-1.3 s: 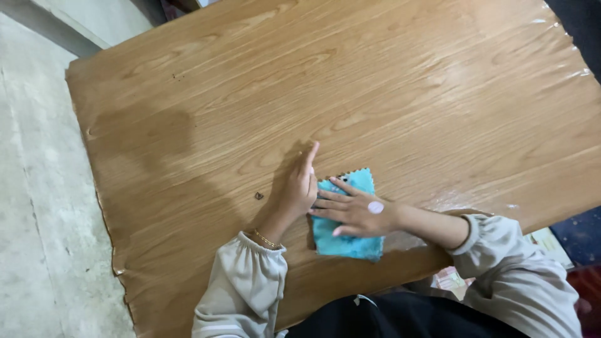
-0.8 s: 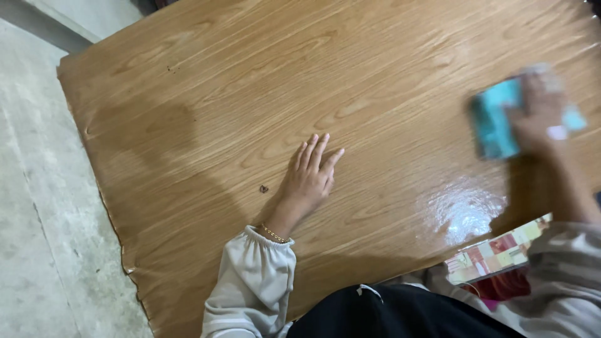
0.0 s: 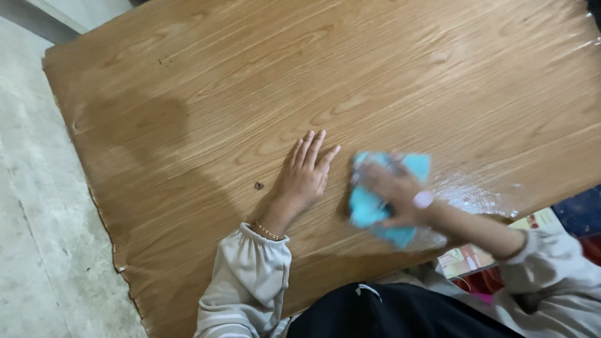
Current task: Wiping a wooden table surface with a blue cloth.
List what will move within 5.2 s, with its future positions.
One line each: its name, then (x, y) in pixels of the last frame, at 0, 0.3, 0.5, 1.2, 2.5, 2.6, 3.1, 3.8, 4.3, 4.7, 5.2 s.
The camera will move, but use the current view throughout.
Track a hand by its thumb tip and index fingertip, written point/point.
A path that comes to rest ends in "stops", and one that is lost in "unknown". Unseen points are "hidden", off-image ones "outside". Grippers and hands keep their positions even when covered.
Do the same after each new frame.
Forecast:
folded turquoise cleaning cloth: (389, 197) (557, 102) (568, 93) (451, 171) (535, 101) (557, 71) (362, 170) (219, 192) (173, 203) (180, 247) (104, 104)
left hand: (327, 171)/(336, 145) (329, 171)/(337, 146) (330, 171)/(338, 145) (328, 170)/(337, 145) (330, 171)/(338, 146) (329, 171)/(338, 146) (311, 175)/(319, 160) (213, 309)/(213, 304) (185, 334)/(193, 321) (185, 332)/(182, 322) (190, 328)/(188, 316)
right hand: (375, 228)/(358, 176) (517, 109)/(553, 68) (548, 86)/(595, 64) (431, 193)/(436, 139) (504, 104)/(533, 68) (519, 70)/(555, 40) (350, 198)/(337, 151) (227, 218)/(185, 199) (182, 237)/(145, 207) (196, 276)/(157, 277) (88, 126)/(66, 96)

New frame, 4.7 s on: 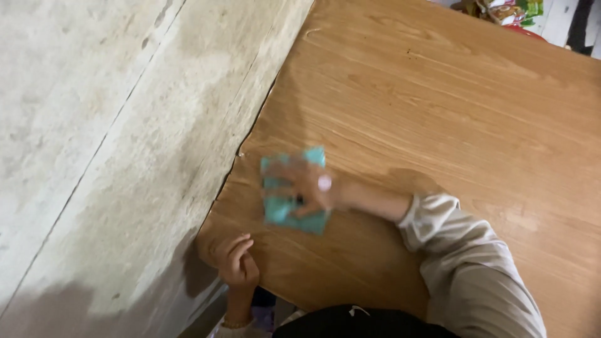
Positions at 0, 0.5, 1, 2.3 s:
folded turquoise cleaning cloth: (296, 190) (340, 46) (541, 91) (423, 128)
left hand: (241, 249)/(248, 240) (245, 249)/(251, 240) (231, 239)/(240, 231) (219, 243)/(234, 241)
right hand: (287, 220)/(261, 192) (318, 49)/(325, 18) (521, 80)/(548, 61) (393, 126)/(417, 94)

